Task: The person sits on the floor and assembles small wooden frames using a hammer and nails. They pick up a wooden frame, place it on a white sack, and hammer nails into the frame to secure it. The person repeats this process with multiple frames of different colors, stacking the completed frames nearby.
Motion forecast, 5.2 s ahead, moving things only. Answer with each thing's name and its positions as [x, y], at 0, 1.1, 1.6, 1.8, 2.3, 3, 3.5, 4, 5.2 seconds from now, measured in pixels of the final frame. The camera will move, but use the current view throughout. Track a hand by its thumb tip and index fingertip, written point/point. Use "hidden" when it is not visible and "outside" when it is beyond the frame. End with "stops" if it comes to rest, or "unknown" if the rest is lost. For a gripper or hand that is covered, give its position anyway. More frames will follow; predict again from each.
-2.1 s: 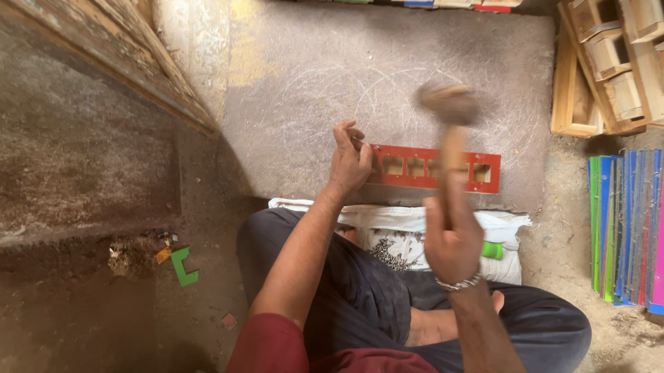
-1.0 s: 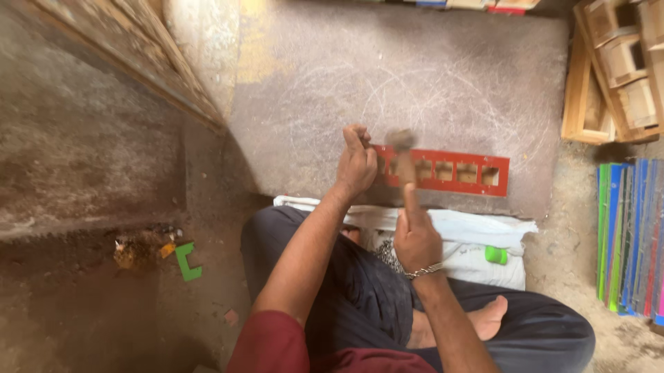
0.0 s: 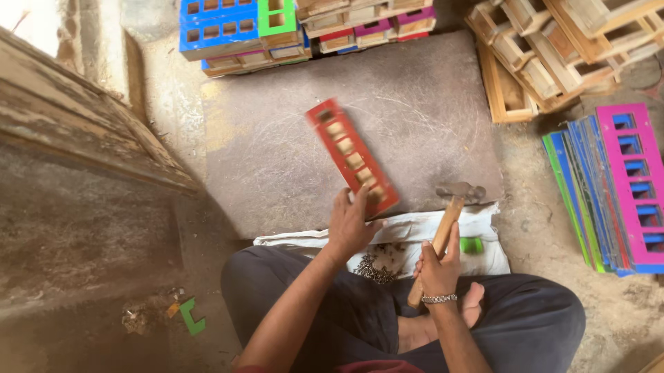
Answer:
wooden-handled hammer: [447, 223] [447, 223] [396, 187] [391, 185] [432, 214] [444, 209] [435, 221] [437, 217] [438, 213]
wooden frame with red face plate: [351, 157] [358, 182] [352, 181] stops
left hand: [375, 217]/[363, 185] [369, 200]/[351, 168] [367, 197]/[351, 174] [365, 198]/[351, 173] [364, 195]/[351, 160] [387, 287]/[392, 280] [387, 279]/[388, 275] [377, 207]/[377, 207] [388, 161]/[390, 157]
right hand: [424, 242]/[456, 222] [424, 244]/[455, 222] [398, 235]/[405, 201] [393, 235]/[398, 199] [414, 246]/[441, 216] [422, 234]/[450, 209] [418, 239]/[443, 214] [422, 235]/[445, 211] [432, 226]/[446, 205]

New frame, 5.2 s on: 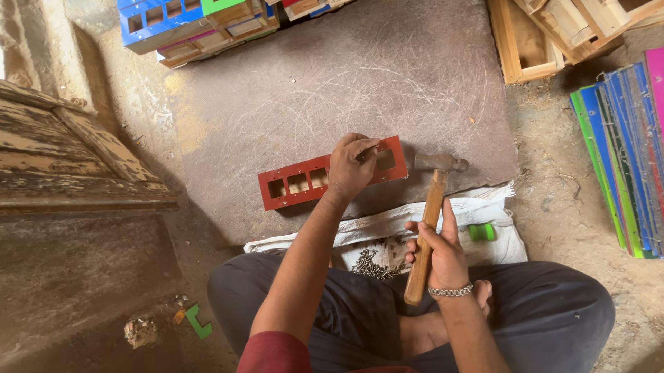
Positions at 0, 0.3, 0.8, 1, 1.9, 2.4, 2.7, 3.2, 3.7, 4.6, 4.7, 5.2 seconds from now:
wooden-handled hammer: [433, 209] [433, 211] [424, 203] [415, 187] [406, 170] [405, 171] [405, 166] [403, 161] [415, 180] [458, 232] [455, 235] [456, 218]
wooden frame with red face plate: [331, 174] [331, 175] [332, 180] [330, 180] [328, 182] [328, 182] [331, 181] [331, 177] [332, 182] [362, 181] [373, 180] [370, 174]
left hand: [375, 149]/[377, 144] [376, 150]/[378, 144] [379, 151]/[380, 147] [377, 152]/[378, 143] [374, 152]/[357, 136] [374, 152]/[354, 133] [364, 152]/[351, 129] [362, 152]/[354, 134] [360, 150]/[352, 135] [307, 206]/[299, 158] [316, 204]/[312, 158] [383, 273]/[385, 268]
right hand: [424, 226]/[444, 197] [419, 227]/[445, 199] [407, 232]/[436, 199] [405, 222]/[425, 187] [406, 212]/[414, 175] [405, 214]/[414, 179] [406, 209]/[417, 175] [404, 205]/[413, 171] [404, 214]/[419, 183] [437, 235]/[471, 213] [438, 233]/[474, 213] [436, 233]/[466, 214]

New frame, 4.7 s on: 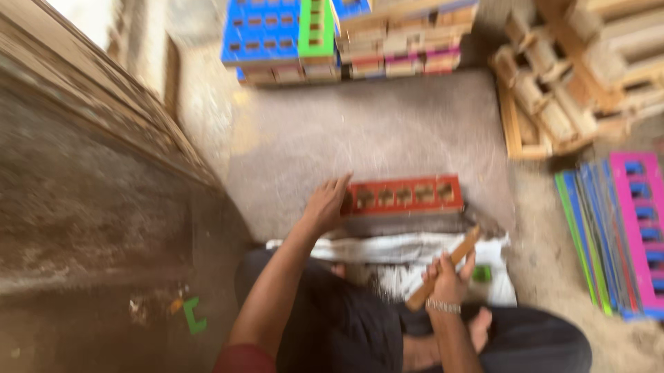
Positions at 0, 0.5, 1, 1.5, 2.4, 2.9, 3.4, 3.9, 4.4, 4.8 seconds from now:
wooden-handled hammer: [456, 256] [459, 241] [463, 247] [463, 246] [450, 232] [378, 205] [369, 189] [374, 179] [368, 181] [362, 187]
wooden frame with red face plate: [397, 196] [397, 190] [397, 190] [397, 190] [393, 186] [386, 186] [384, 186] stops
left hand: [341, 213]/[347, 172] [386, 288]/[387, 285] [390, 288]/[390, 289] [351, 202]/[358, 196] [349, 181]/[353, 175] [347, 179]/[346, 170] [347, 180]/[333, 168] [342, 179]/[329, 167] [330, 169]/[336, 169] [336, 177]/[333, 170]
right hand: [444, 250]/[473, 241] [442, 250]/[466, 240] [444, 250]/[470, 240] [445, 248]/[469, 237] [424, 249]/[459, 227] [376, 237]/[389, 206] [370, 225]/[375, 192] [375, 217]/[384, 184] [371, 217]/[379, 189] [367, 222]/[375, 193]

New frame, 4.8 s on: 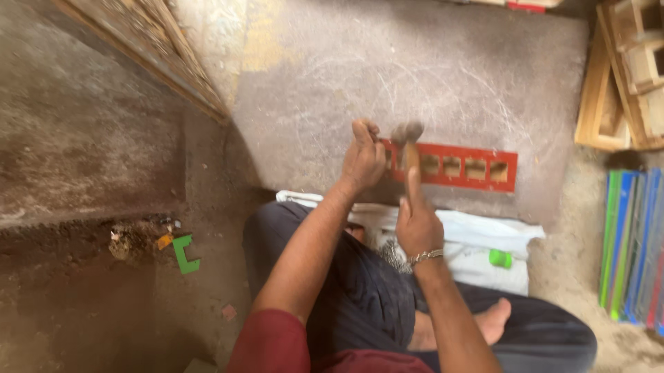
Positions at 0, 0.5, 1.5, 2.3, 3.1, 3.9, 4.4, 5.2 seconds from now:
wooden-handled hammer: [411, 161] [507, 263] [490, 255] [497, 232] [480, 232] [456, 226] [472, 238] [468, 234]
wooden frame with red face plate: [443, 165] [443, 181] [369, 137] outside outside stops
long plain wooden frame: hidden hidden hidden hidden outside outside [426, 182] [404, 155]
left hand: [375, 138]/[373, 129] [409, 193]/[413, 160] [364, 213]/[359, 174] outside [612, 108]/[645, 99] [544, 165]/[552, 154] [362, 185]/[363, 169] [381, 153]/[385, 140]
right hand: [406, 203]/[425, 172] [474, 266]/[520, 255] [462, 259]/[503, 250] [461, 225]/[500, 223] [452, 241]/[474, 238] [428, 233]/[425, 227] [449, 241]/[444, 231] [437, 241]/[434, 236]

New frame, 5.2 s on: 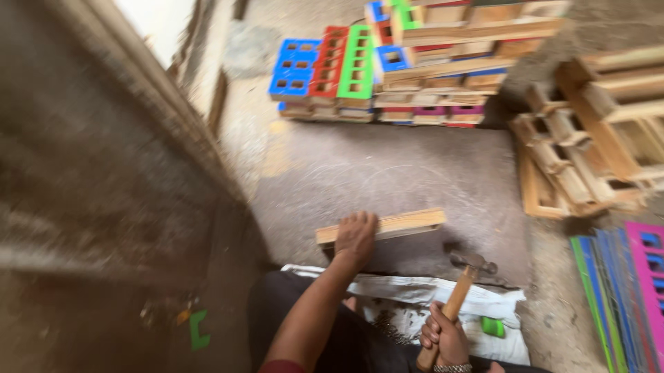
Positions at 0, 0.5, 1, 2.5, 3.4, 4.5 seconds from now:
wooden-handled hammer: [458, 296] [573, 269] [455, 275] [391, 279] [486, 285] [486, 285]
long plain wooden frame: [382, 228] [379, 229] [378, 231] [435, 235] [401, 233] [398, 249]
pink plate with square holes: [651, 275] [651, 275] [651, 275] [651, 275] [651, 275] [400, 241]
left hand: [367, 230]/[369, 219] [368, 232]/[368, 225] [369, 231]/[370, 222] [382, 248]/[380, 235] [383, 258]/[382, 240] [337, 216]/[332, 214]
right hand: [433, 307]/[431, 303] [490, 270]/[501, 269] [429, 306]/[436, 305] [383, 317]/[390, 311] [523, 292]/[553, 286] [435, 269]/[439, 255]

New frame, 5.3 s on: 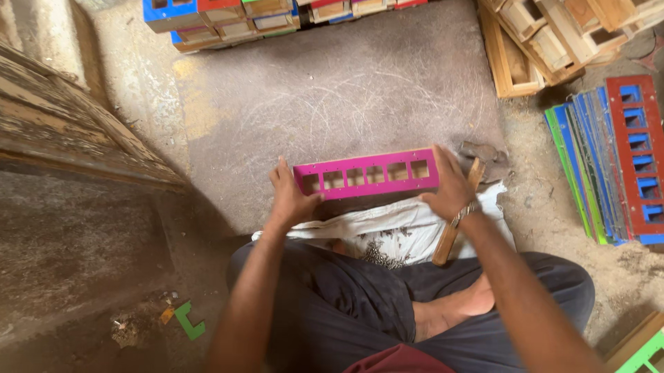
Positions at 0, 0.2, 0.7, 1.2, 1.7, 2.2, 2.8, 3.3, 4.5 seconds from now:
left hand: [321, 195]/[279, 158] [313, 210]/[292, 156] [311, 201]/[302, 158] [314, 194]/[308, 185] [325, 201]/[316, 191] [387, 260]/[397, 256] [397, 232]/[398, 232] [409, 183]/[411, 183] [412, 144]/[419, 137]
right hand: [420, 199]/[435, 144] [430, 194]/[418, 140] [433, 188]/[412, 133] [416, 194]/[454, 139] [444, 199]/[491, 162] [445, 212]/[457, 204] [447, 209]/[456, 201] [449, 210]/[456, 203] [468, 196]/[465, 189]

